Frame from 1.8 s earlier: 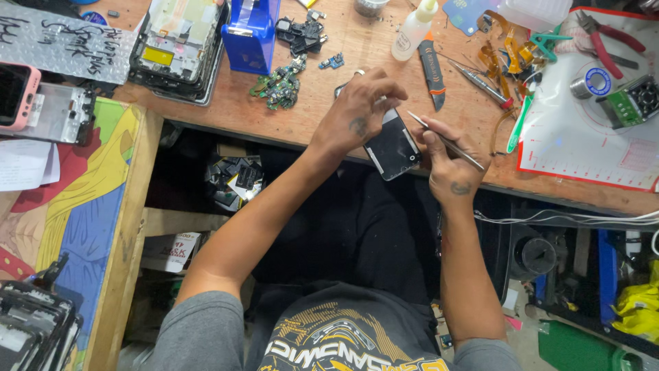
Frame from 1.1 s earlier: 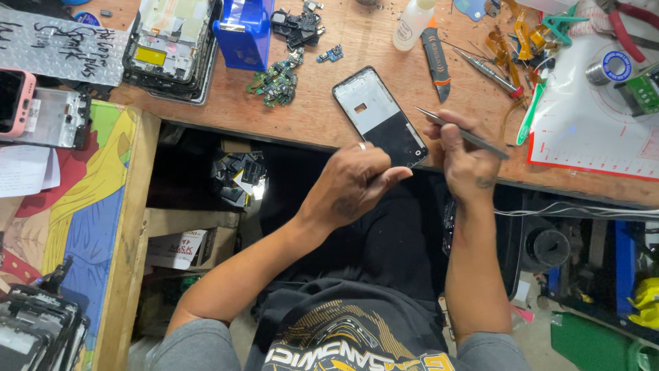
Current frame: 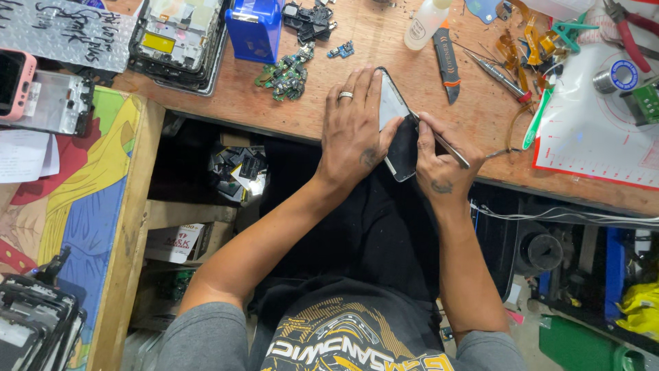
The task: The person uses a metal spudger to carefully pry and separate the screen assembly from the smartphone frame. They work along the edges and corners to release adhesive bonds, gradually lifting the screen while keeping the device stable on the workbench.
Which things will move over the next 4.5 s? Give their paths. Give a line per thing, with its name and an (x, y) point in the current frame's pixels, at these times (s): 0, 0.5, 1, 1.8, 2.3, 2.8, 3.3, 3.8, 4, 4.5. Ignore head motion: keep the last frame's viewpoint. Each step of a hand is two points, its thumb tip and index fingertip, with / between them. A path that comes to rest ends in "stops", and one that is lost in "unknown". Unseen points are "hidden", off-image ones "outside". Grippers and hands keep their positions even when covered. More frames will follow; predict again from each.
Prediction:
metal tweezers: (441, 140) (437, 128) (433, 151) (430, 143) (435, 148) (439, 149) (440, 145) (438, 138) (436, 132) (461, 131)
left hand: (400, 121)/(376, 71) (398, 120)/(375, 71) (396, 122)/(377, 75) (395, 122)/(378, 74) (397, 120)/(379, 74) (396, 121)/(379, 73) (397, 120)/(379, 74) (395, 122)/(379, 76) (397, 123)/(382, 77) (400, 125)/(390, 74)
right hand: (424, 123)/(424, 113) (416, 112)/(418, 103) (427, 136)/(420, 117) (421, 124)/(414, 108) (431, 139)/(422, 123) (435, 134)/(425, 122) (433, 131)/(424, 120) (430, 124)/(420, 115) (428, 117)/(420, 109) (457, 119)/(446, 105)

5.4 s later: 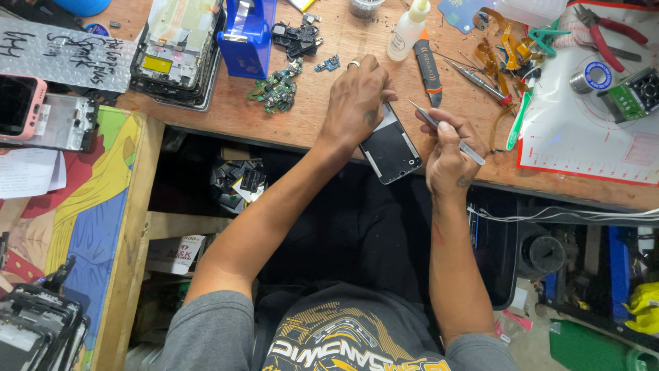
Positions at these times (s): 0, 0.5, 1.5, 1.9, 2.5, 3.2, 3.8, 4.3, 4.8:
metal tweezers: (448, 134) (452, 139) (414, 152) (409, 140) (418, 126) (401, 136) (413, 125) (410, 149) (403, 159)
left hand: (393, 91)/(383, 93) (404, 112)/(407, 108) (386, 136)/(364, 87) stops
right hand: (446, 124)/(434, 113) (450, 131)/(435, 121) (408, 136)/(404, 121) (400, 128)/(400, 113) (410, 120)/(406, 104) (393, 125)/(391, 109) (403, 119)/(402, 105) (400, 134)/(397, 121) (403, 147)/(392, 129)

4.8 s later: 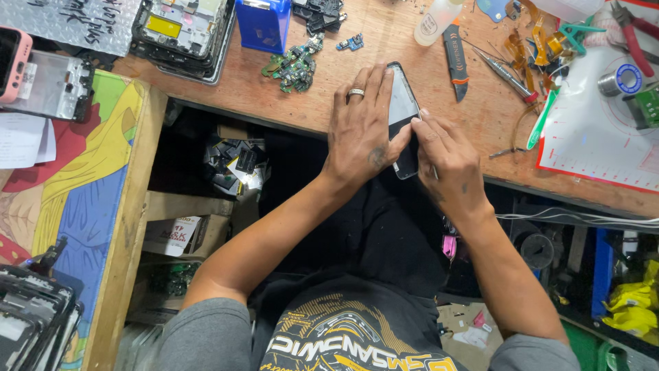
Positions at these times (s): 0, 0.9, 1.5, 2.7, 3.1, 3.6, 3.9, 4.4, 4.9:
metal tweezers: (425, 153) (426, 156) (425, 157) (454, 113) (463, 102) (466, 106) (477, 109) (486, 108) (485, 106)
left hand: (408, 127)/(386, 69) (408, 130)/(385, 71) (406, 131)/(386, 72) (413, 129)/(385, 71) (414, 129)/(386, 71) (414, 130)/(390, 68) (409, 112)/(407, 69) (410, 86)/(414, 83) (417, 77)/(411, 78)
right hand: (426, 140)/(418, 119) (424, 139)/(417, 119) (422, 139)/(416, 120) (442, 106)/(434, 97) (449, 95)/(438, 91) (459, 101)/(445, 95) (474, 101)/(461, 92) (485, 99)/(472, 90) (485, 98)/(472, 89)

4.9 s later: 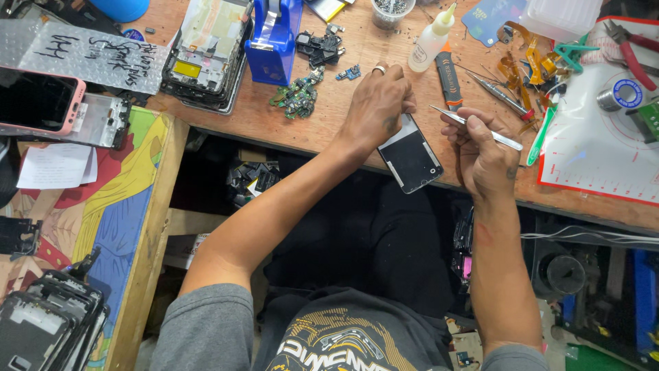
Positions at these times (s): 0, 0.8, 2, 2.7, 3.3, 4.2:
metal tweezers: (476, 128) (481, 132) (441, 142) (421, 139) (433, 132) (437, 130)
left hand: (410, 105)/(405, 105) (438, 120)/(434, 111) (407, 139)/(380, 94) (401, 140)/(377, 95) (395, 117)/(399, 95) (393, 100)/(396, 94)
right hand: (475, 120)/(463, 112) (483, 128)/(469, 121) (428, 132)/(424, 121) (411, 131)/(405, 115) (421, 127)/(420, 113) (425, 123)/(425, 111)

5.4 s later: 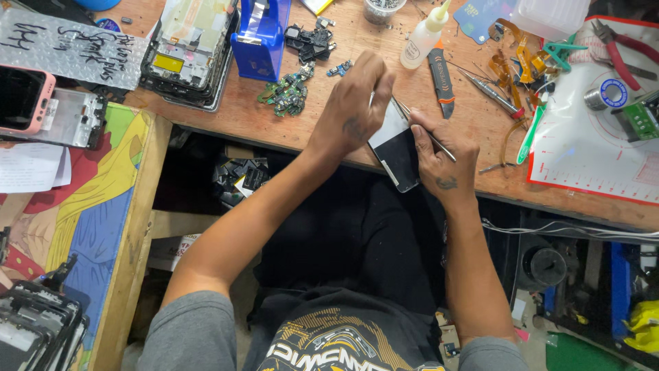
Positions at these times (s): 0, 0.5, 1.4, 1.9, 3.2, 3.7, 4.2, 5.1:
metal tweezers: (425, 131) (422, 131) (434, 110) (441, 107) (467, 120) (437, 141) (427, 137) (429, 135)
left hand: (392, 75)/(380, 83) (397, 135)/(381, 87) (401, 143)/(378, 83) (403, 141)/(378, 82) (379, 153)/(373, 156) (408, 141)/(390, 91) stops
right hand: (416, 123)/(416, 110) (413, 124)/(412, 112) (419, 106)/(415, 98) (431, 102)/(424, 94) (465, 109)/(455, 103) (426, 132)/(424, 119) (417, 128)/(416, 116) (418, 126)/(415, 113)

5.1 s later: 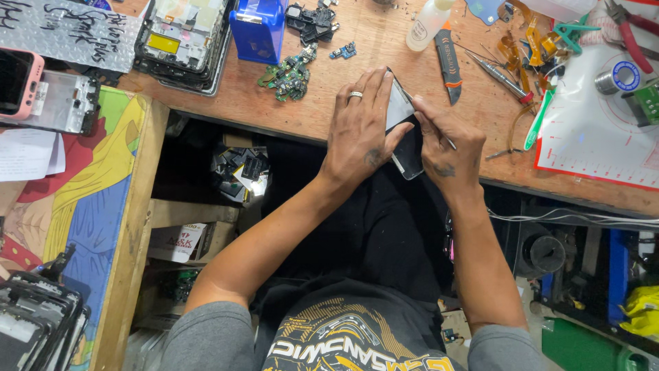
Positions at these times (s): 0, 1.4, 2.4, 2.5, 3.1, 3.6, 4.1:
metal tweezers: (430, 122) (435, 140) (468, 129) (478, 122) (433, 120) stops
left hand: (409, 129)/(387, 73) (409, 128)/(388, 74) (413, 122)/(401, 124) (403, 124)/(377, 136) (410, 125)/(379, 69) stops
right hand: (420, 112)/(417, 98) (428, 128)/(421, 113) (473, 118)/(457, 117) (480, 111)/(465, 108) (421, 113)/(421, 97) stops

